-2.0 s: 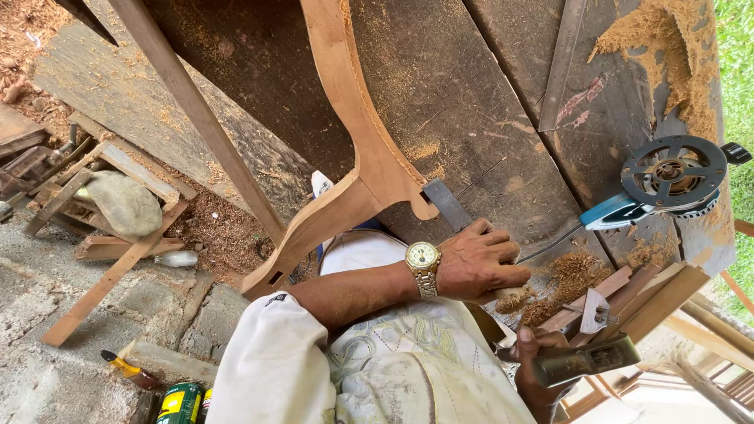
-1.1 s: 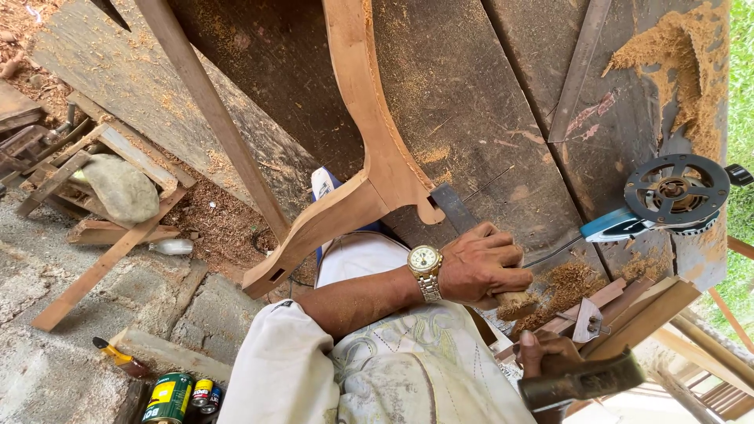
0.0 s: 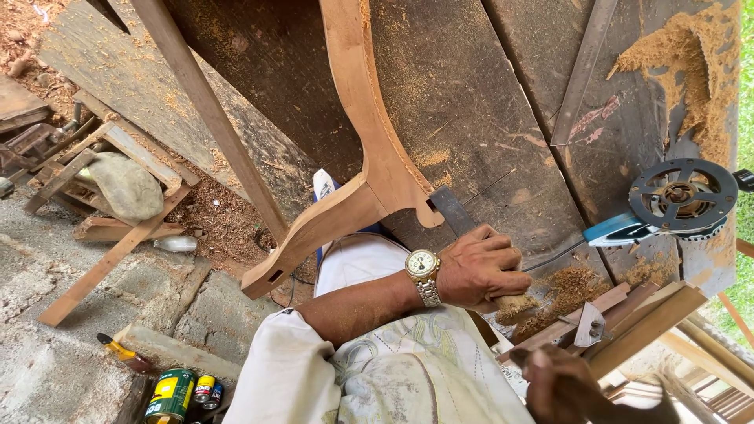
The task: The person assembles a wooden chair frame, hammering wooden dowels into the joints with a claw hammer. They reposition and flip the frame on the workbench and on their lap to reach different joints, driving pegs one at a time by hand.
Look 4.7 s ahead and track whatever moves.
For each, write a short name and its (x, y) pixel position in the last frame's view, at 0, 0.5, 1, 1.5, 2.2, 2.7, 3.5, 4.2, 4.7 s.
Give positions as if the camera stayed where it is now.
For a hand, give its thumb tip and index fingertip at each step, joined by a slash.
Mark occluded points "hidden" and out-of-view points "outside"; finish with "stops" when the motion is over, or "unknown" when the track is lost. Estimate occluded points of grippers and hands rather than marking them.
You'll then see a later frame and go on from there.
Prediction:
wood-handled chisel: (476, 247) (478, 243) (477, 241) (479, 238) (475, 237) (472, 240) (502, 184) (473, 254) (504, 257)
claw hammer: (613, 410) (574, 399) (579, 396) (573, 385) (551, 339) (534, 320) (561, 305) (565, 260) (572, 251)
left hand: (508, 296)/(514, 289) (502, 288)/(509, 284) (507, 287)/(511, 279) (505, 282)/(510, 273) (498, 284)/(505, 276) (488, 281)/(502, 275) (530, 227)/(532, 179) (501, 257)/(498, 247) (530, 259)/(513, 251)
right hand: (526, 356)/(518, 372) (544, 372)/(545, 388) (550, 363)/(544, 384) (567, 352)/(560, 380) (525, 335)/(530, 343) (511, 320)/(524, 325) (525, 304)/(527, 308) (536, 291)/(553, 284) (550, 281)/(571, 264)

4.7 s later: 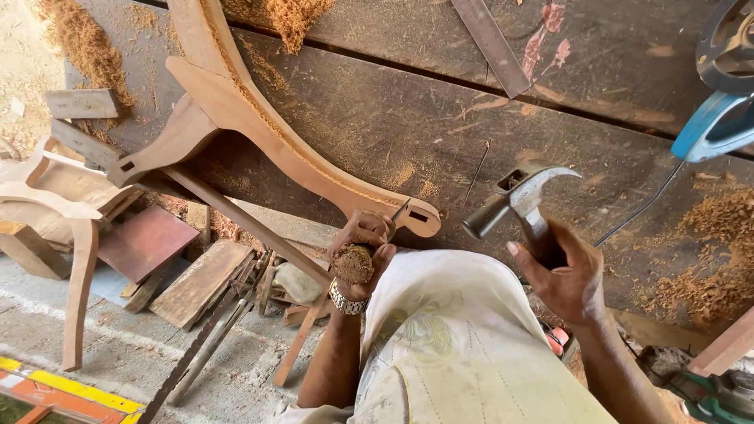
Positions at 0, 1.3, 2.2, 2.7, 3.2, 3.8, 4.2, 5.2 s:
wood-handled chisel: (363, 252) (363, 261) (366, 261) (365, 262) (365, 263) (365, 262) (363, 263) (380, 247)
claw hammer: (524, 206) (509, 210) (500, 210) (497, 210) (491, 211) (490, 211) (485, 211) (401, 285)
right hand: (513, 248)/(533, 220) (507, 256)/(524, 226) (501, 258)/(517, 226) (499, 258)/(514, 227) (496, 257)/(512, 225) (494, 259)/(511, 226) (491, 259)/(508, 226) (448, 272)/(412, 246)

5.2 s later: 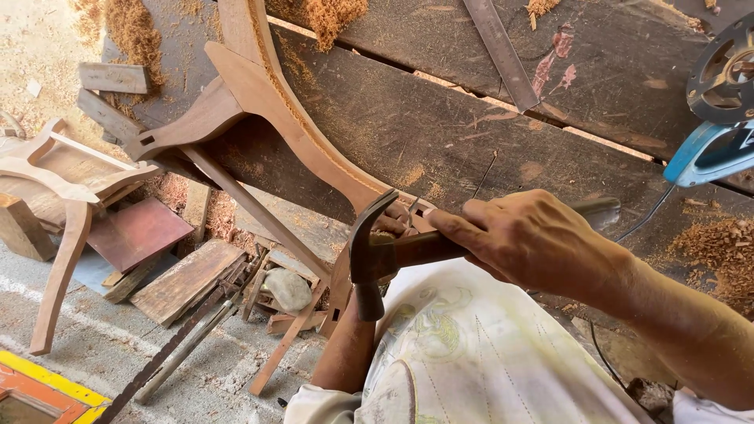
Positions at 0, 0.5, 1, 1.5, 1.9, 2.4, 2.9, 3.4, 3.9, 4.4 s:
wood-handled chisel: (395, 224) (385, 240) (388, 246) (390, 246) (396, 237) (394, 238) (383, 237) (401, 242) (360, 208) (389, 213)
claw hammer: (418, 249) (398, 265) (398, 272) (404, 269) (413, 250) (410, 256) (438, 230) (522, 208) (532, 210) (525, 227)
left hand: (416, 231)/(404, 232) (425, 237)/(404, 230) (427, 258)/(411, 244) (429, 255)/(412, 238) (431, 244)/(412, 238) (430, 236)/(414, 232) (423, 213)/(415, 202) (445, 263)/(427, 244) (397, 207)/(377, 193) (427, 216)/(411, 204)
right hand: (463, 241)/(433, 210) (454, 237)/(426, 221) (451, 239)/(430, 229) (454, 241)/(433, 226) (463, 231)/(435, 212) (458, 233)/(436, 214) (475, 236)/(459, 201) (539, 221)/(547, 198) (527, 234)/(549, 216) (520, 250)/(540, 233)

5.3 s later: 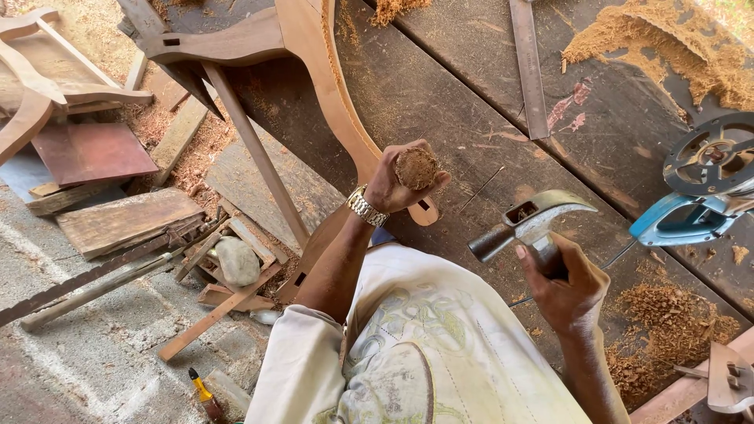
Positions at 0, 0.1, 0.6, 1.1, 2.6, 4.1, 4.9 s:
wood-handled chisel: (415, 168) (416, 168) (414, 169) (409, 168) (408, 171) (389, 162) (413, 145)
claw hammer: (531, 226) (533, 227) (524, 231) (511, 219) (448, 190) (425, 178) (536, 210)
left hand: (448, 182)/(434, 169) (448, 183)/(435, 170) (443, 186)/(436, 173) (438, 175)/(421, 155) (397, 180)/(402, 142) (415, 165)/(418, 148) (435, 169)/(429, 151)
right hand: (521, 251)/(545, 238) (522, 251)/(545, 239) (513, 255)/(535, 241) (505, 245)/(524, 228) (469, 208)/(471, 180) (460, 204)/(458, 171) (514, 210)/(523, 210)

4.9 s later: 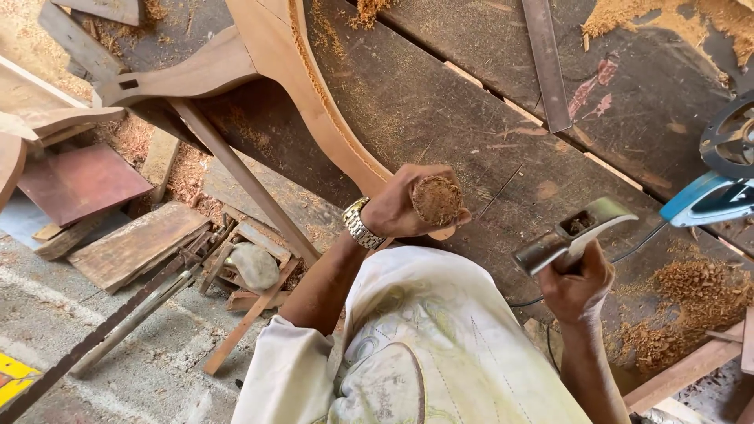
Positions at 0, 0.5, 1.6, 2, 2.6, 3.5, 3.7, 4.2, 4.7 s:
wood-handled chisel: (435, 200) (436, 214) (433, 225) (432, 231) (432, 232) (433, 236) (417, 222) stops
claw hammer: (574, 239) (568, 251) (475, 251) (503, 291) (513, 313) (484, 285) (462, 246) (501, 233) (495, 239)
left hand: (463, 225)/(454, 206) (462, 236)/(463, 211) (457, 253)/(461, 218) (449, 242)/(454, 227) (453, 252)/(455, 229) (449, 259)/(453, 232) (443, 231)/(442, 217) (450, 236)/(442, 228) (450, 239)/(445, 228)
right hand: (549, 240)/(559, 239) (547, 253)/(557, 250) (505, 272)/(513, 247) (515, 294)/(523, 273) (505, 295)/(519, 281) (513, 277)/(519, 267) (501, 256)/(504, 232) (536, 257)/(534, 228) (532, 264)/(530, 232)

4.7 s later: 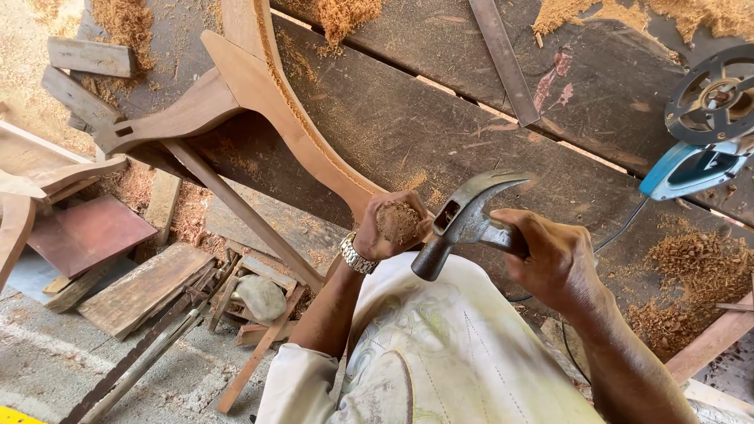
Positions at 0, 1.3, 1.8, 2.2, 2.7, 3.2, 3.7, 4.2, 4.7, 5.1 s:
wood-handled chisel: (397, 221) (405, 228) (402, 225) (341, 187) (383, 181) (386, 218) (395, 223) (402, 227) stops
claw hammer: (469, 224) (442, 248) (448, 242) (506, 212) (549, 208) (539, 216) (528, 223) (508, 222) (490, 222) (484, 221)
left hand: (429, 230)/(423, 221) (443, 241)/(437, 225) (424, 216)/(433, 216) (373, 162)/(366, 159) (406, 176)/(402, 162) (422, 220)/(411, 210) (432, 225)/(419, 216) (437, 227)/(422, 222) (438, 226)/(426, 215) (440, 225)/(428, 218)
right hand: (509, 244)/(499, 211) (487, 265)/(487, 245) (485, 248)/(483, 220) (528, 233)/(527, 221) (523, 240)/(538, 232) (513, 244)/(527, 235) (505, 248)/(527, 257) (495, 245)/(518, 237) (488, 248)/(505, 234) (489, 246)/(506, 229)

